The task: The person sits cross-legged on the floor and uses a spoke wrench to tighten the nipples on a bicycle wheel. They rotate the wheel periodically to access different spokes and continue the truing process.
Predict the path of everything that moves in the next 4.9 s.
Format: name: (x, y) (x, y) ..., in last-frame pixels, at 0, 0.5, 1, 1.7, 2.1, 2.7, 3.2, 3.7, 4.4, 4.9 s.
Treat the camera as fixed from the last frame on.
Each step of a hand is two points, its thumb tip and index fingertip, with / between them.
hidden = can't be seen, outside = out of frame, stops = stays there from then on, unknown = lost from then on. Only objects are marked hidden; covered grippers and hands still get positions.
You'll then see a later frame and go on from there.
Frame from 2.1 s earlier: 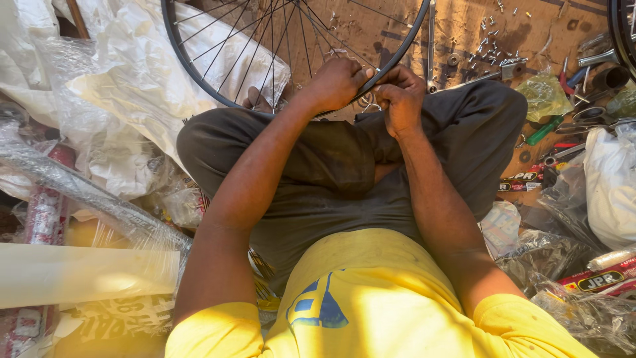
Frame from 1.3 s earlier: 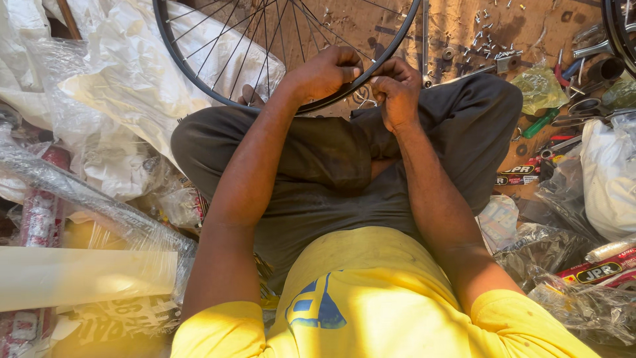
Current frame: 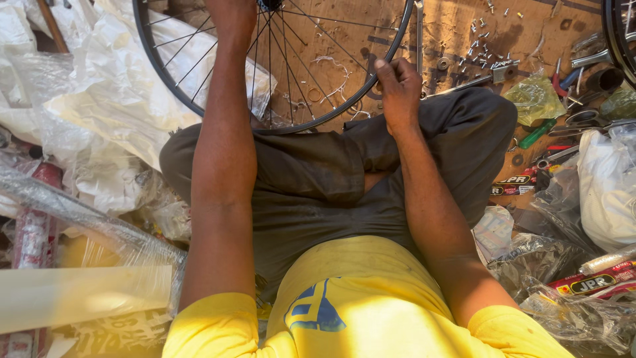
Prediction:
black spoked bicycle wheel: (272, 15) (270, 14) (271, 8) outside outside outside (266, 23) (265, 22) (264, 37) (264, 41)
right hand: (380, 63)/(383, 80) (379, 64)/(380, 77) (373, 68)/(378, 84) (372, 74)/(368, 93) (370, 70)/(375, 83) (383, 55)/(384, 68) (406, 59)/(404, 54) (392, 72)/(387, 69) (362, 82)/(365, 79) (357, 80)/(366, 78)

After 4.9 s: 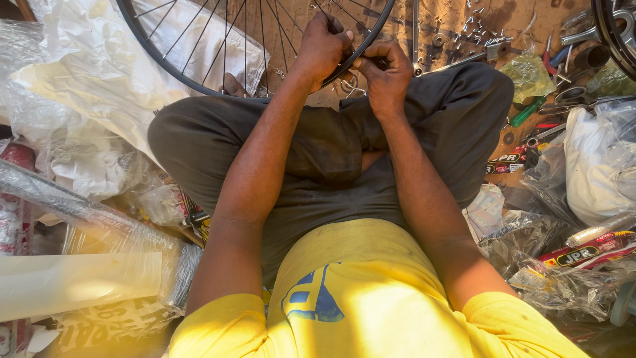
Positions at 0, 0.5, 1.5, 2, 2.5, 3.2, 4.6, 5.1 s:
black spoked bicycle wheel: (255, 15) outside outside outside outside outside outside outside
left hand: (349, 29)/(339, 31) (343, 52)/(334, 36) (355, 43)/(346, 48) (349, 53)/(340, 59) (342, 56)/(330, 60) (346, 40)/(340, 37) (350, 40)/(347, 52) (351, 50)/(348, 61)
right hand: (356, 59)/(365, 56) (347, 65)/(355, 57) (390, 43)/(393, 37) (404, 26)/(403, 27) (390, 26)/(393, 26) (376, 42)/(375, 38) (352, 62)/(357, 60) (352, 67)/(360, 63)

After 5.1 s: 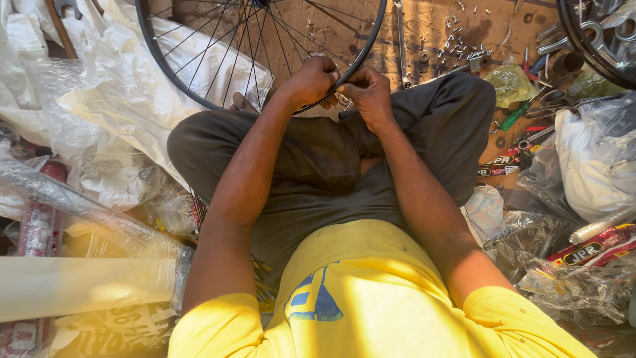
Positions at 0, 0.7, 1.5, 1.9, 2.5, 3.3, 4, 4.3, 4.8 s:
black spoked bicycle wheel: (261, 8) outside outside (270, 6) outside outside (261, 1) outside outside
left hand: (339, 71)/(337, 81) (342, 90)/(337, 91) (335, 97)/(332, 97) (333, 90)/(326, 95) (312, 70)/(299, 72) (295, 9)/(301, 20) (278, 9)/(287, 10) (317, 67)/(309, 62) (335, 54)/(329, 54)
right hand: (341, 86)/(347, 82) (352, 100)/(356, 97) (387, 62)/(384, 58) (389, 63)/(390, 57) (382, 50)/(384, 50) (369, 54)/(374, 56) (371, 57)/(374, 60) (367, 57)/(371, 58) (351, 73)/(354, 69)

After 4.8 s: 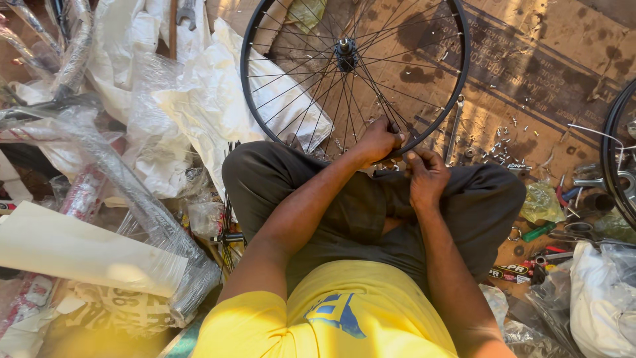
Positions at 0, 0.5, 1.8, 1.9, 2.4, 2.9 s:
left hand: (404, 137)/(397, 134) (403, 142)/(396, 136) (400, 138)/(391, 133) (399, 140)/(388, 133) (403, 149)/(397, 148) (405, 146)/(395, 147)
right hand: (412, 155)/(416, 153) (406, 159)/(409, 156) (399, 152)/(409, 152) (397, 154)/(406, 153) (403, 158)/(410, 153) (407, 156)/(409, 153)

